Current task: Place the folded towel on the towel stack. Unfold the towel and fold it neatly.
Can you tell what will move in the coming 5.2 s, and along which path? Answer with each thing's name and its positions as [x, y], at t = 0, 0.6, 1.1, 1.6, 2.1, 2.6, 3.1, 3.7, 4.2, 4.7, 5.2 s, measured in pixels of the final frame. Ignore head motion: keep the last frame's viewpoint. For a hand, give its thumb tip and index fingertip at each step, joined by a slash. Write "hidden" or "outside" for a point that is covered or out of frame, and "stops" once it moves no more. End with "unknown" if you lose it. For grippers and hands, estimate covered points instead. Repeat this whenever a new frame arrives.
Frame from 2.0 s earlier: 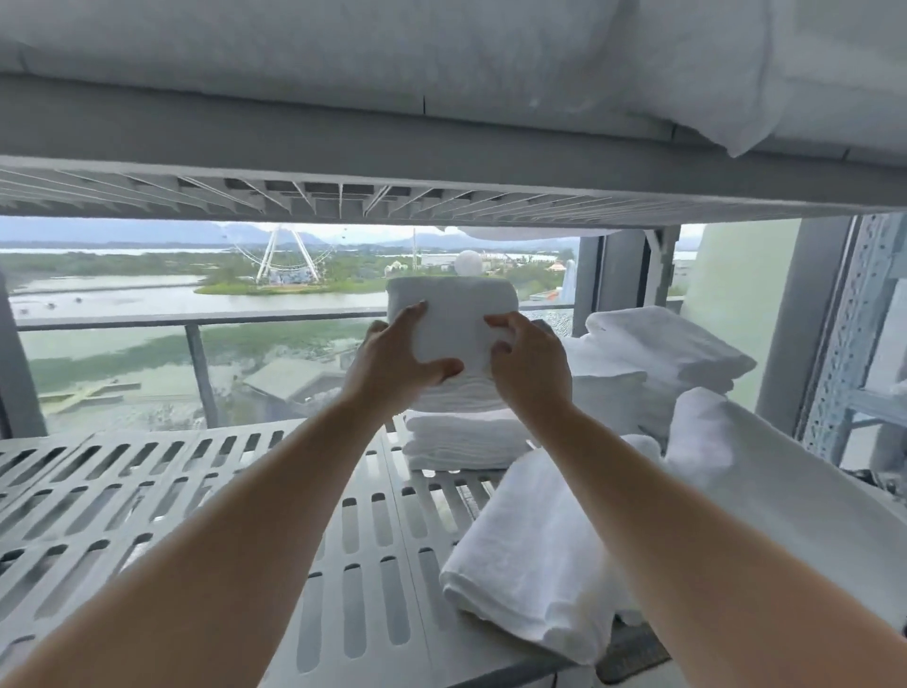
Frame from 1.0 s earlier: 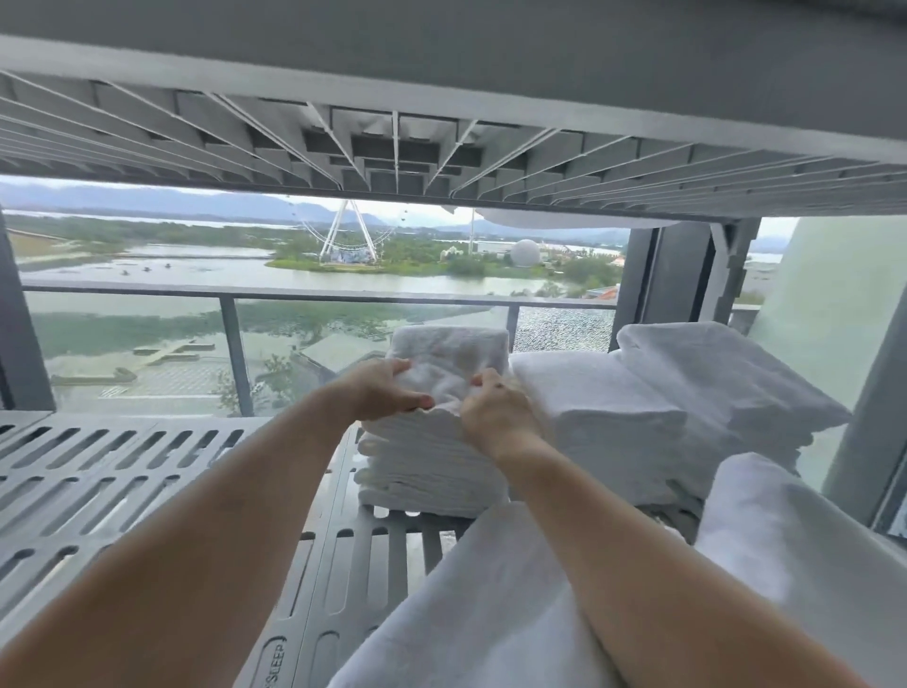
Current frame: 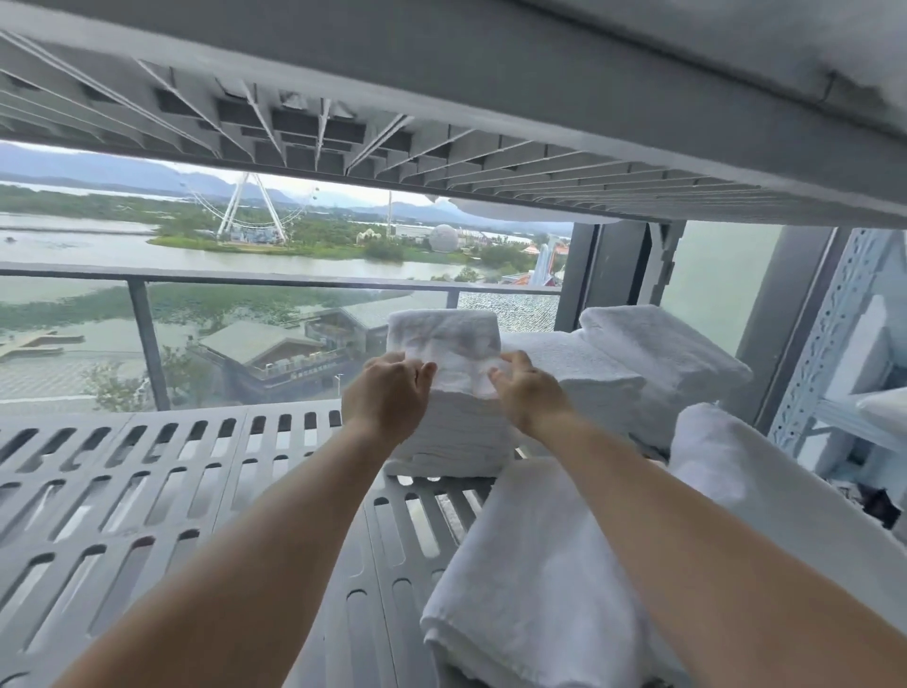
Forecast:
white hand towel: [539, 575] [555, 587] [549, 540] [402, 537] [60, 588] [122, 544] [259, 502] [83, 564] [68, 579] [29, 591] [128, 536]
left hand: [428, 360]/[418, 392] [662, 575]/[569, 582] [501, 550]/[518, 540] [269, 537]/[286, 549] outside outside [21, 578]/[50, 536] outside outside outside outside
right hand: [493, 368]/[504, 358] [611, 483]/[602, 456] [627, 501]/[588, 466] [463, 468]/[427, 443] [132, 486]/[133, 473] [92, 512]/[98, 479] [104, 506]/[125, 506] [16, 623]/[39, 641] outside/[8, 625] [235, 530]/[232, 510] [274, 417]/[274, 421]

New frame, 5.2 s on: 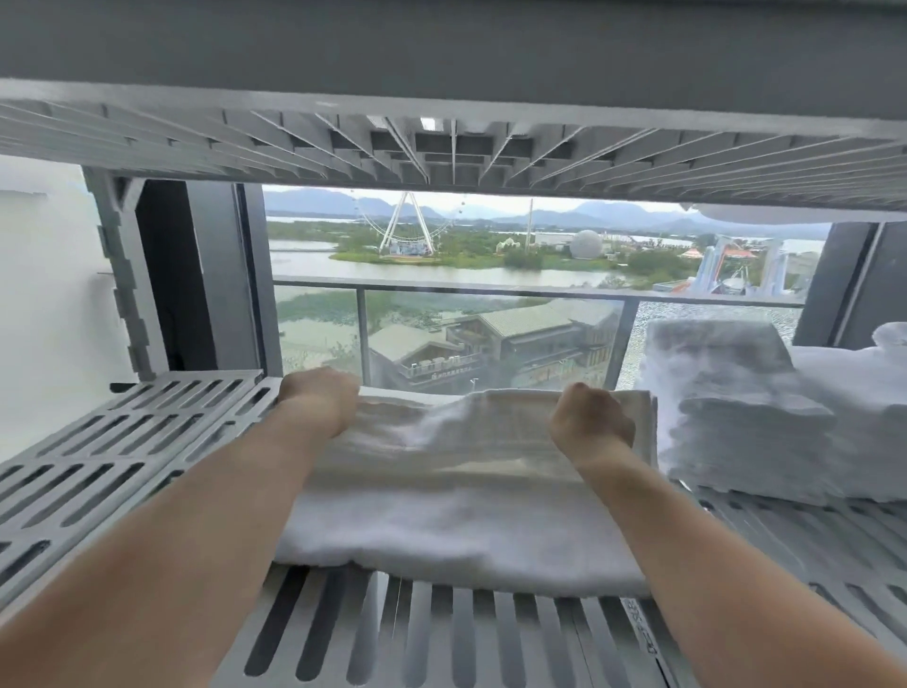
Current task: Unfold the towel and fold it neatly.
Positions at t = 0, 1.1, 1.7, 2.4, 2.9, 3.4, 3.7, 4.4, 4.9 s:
white hand towel: [465, 489] [443, 516] [408, 518] [410, 498] [409, 490] [409, 489] [404, 533] [431, 542] [396, 467]
left hand: [321, 395]/[340, 393] [332, 439]/[340, 413] [289, 422]/[307, 407] [301, 388]/[310, 376] [318, 407]/[322, 406] [289, 439]/[295, 436] [290, 454]/[283, 415] [276, 436]/[301, 439] [338, 495]/[324, 514]
right hand: [580, 410]/[571, 413] [500, 426]/[483, 417] [355, 400]/[342, 400] [356, 371]/[356, 374] [366, 389]/[368, 390] [346, 413]/[345, 412] [325, 435]/[316, 423] [452, 458]/[448, 452] [361, 431]/[341, 415]

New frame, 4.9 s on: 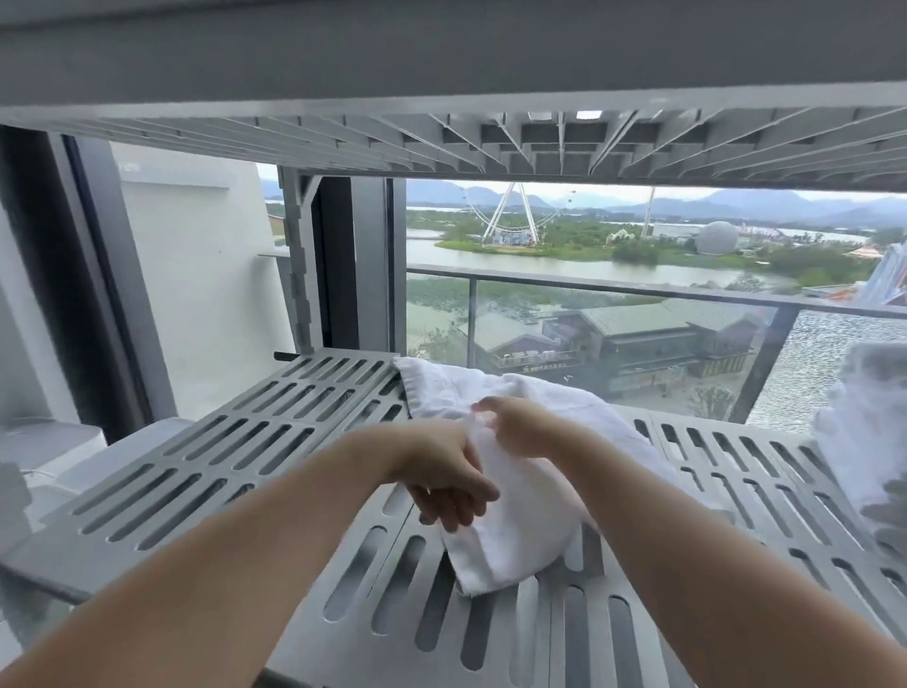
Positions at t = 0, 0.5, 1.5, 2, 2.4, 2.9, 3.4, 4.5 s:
white hand towel: [531, 468] [547, 456] [551, 531] [555, 522] [584, 543] [644, 589] [642, 579] [605, 533]
left hand: [490, 492]/[476, 507] [432, 455]/[459, 458] [652, 643]/[615, 612] [761, 599]/[751, 603] [846, 576]/[823, 570] outside outside [628, 615]/[627, 618]
right hand: [499, 427]/[478, 408] [430, 521]/[470, 496] [862, 677]/[846, 662] [800, 662]/[805, 679] outside outside outside/[865, 669] outside

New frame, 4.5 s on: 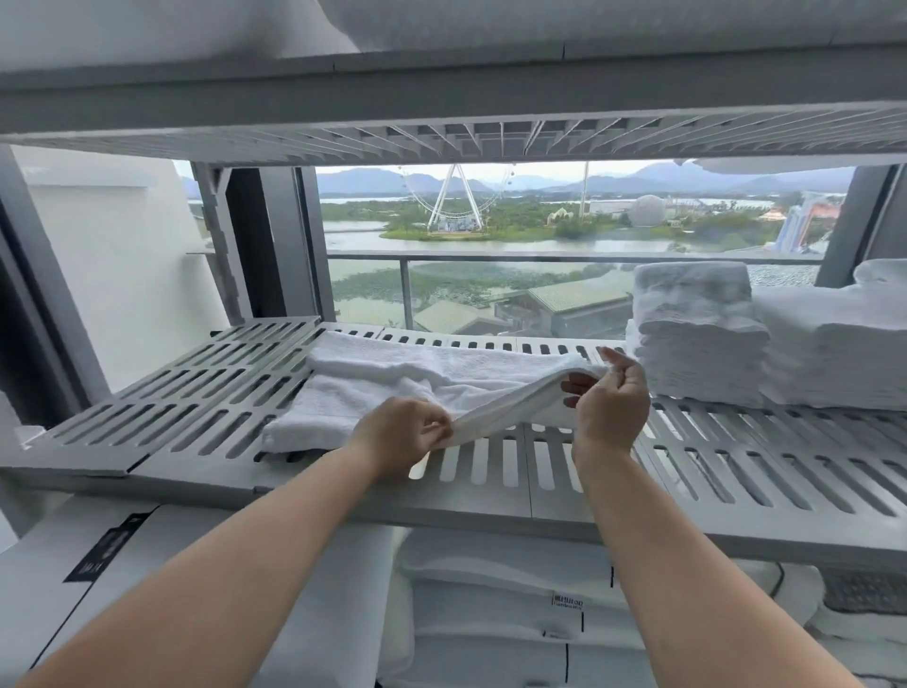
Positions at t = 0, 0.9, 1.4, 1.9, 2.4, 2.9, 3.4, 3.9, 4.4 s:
white hand towel: [432, 383] [450, 383] [439, 408] [430, 411] [420, 412] [426, 409] [450, 379] [461, 342] [454, 335]
left hand: [448, 428]/[450, 432] [365, 377]/[355, 406] [308, 470]/[304, 457] [284, 474]/[291, 472] [266, 483]/[279, 473] [292, 439]/[303, 436] [376, 384]/[386, 384] [362, 340]/[373, 346] [327, 345]/[332, 353]
right hand: [620, 374]/[600, 352] [607, 391]/[596, 371] [562, 408]/[544, 393] [574, 418]/[560, 396] [580, 424]/[567, 401] [545, 423]/[528, 412] [504, 383]/[482, 386] [538, 339]/[524, 336] [581, 343]/[568, 332]

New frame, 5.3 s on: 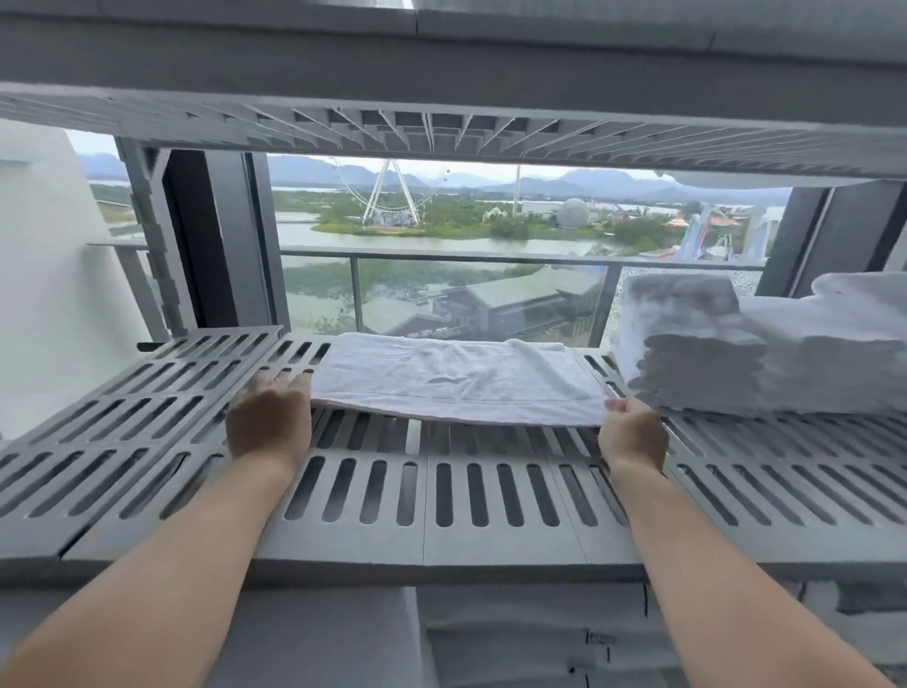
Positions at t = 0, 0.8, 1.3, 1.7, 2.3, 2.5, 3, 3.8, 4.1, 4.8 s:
white hand towel: [453, 379] [448, 425] [469, 440] [464, 434] [458, 435] [455, 438] [446, 437] [478, 454] [467, 453] [483, 452]
left hand: [271, 410]/[288, 403] [271, 479]/[283, 479] [521, 482]/[474, 511] [493, 398]/[484, 398] [476, 384]/[450, 364] [481, 386]/[450, 363] [484, 383]/[443, 363] [389, 380]/[390, 389] [385, 404]/[394, 413] [436, 410]/[427, 424]
right hand: [622, 419]/[607, 405] [660, 493]/[652, 514] [699, 494]/[677, 519] [609, 397]/[586, 395] [540, 348]/[546, 361] [511, 344]/[496, 336] [510, 340]/[503, 324] [576, 386]/[561, 381] [585, 417]/[570, 408] [642, 416]/[618, 411]

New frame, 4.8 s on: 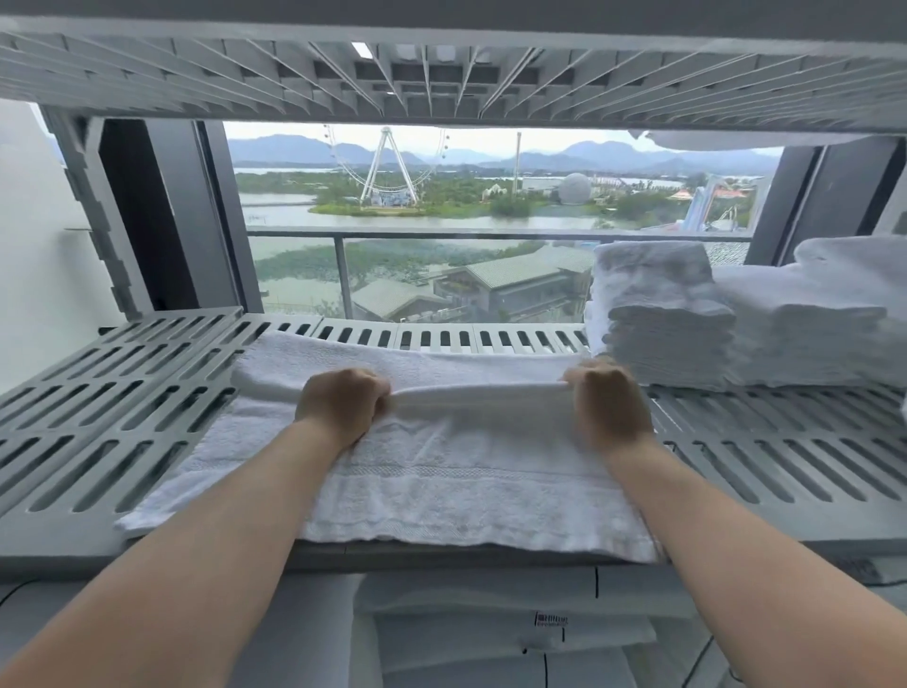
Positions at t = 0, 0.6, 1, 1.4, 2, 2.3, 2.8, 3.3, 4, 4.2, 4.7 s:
white hand towel: [432, 433] [399, 428] [378, 427] [369, 431] [402, 432] [404, 437] [398, 453] [411, 396] [404, 399] [409, 397] [423, 396]
left hand: [383, 391]/[375, 405] [270, 391]/[281, 380] [267, 368]/[274, 369] [247, 389]/[253, 394] [315, 408]/[277, 387] [373, 486]/[371, 449] [314, 572]/[322, 515] [311, 355]/[338, 359] [464, 373]/[457, 367] [463, 382]/[461, 363] [515, 389]/[491, 368]
right hand: [599, 392]/[576, 387] [415, 408]/[410, 386] [426, 392]/[423, 400] [395, 404]/[404, 410] [548, 429]/[544, 413] [461, 475]/[469, 469] [496, 538]/[506, 506] [540, 372]/[533, 371] [503, 362]/[521, 370] [512, 374]/[547, 365] [544, 352]/[563, 362]

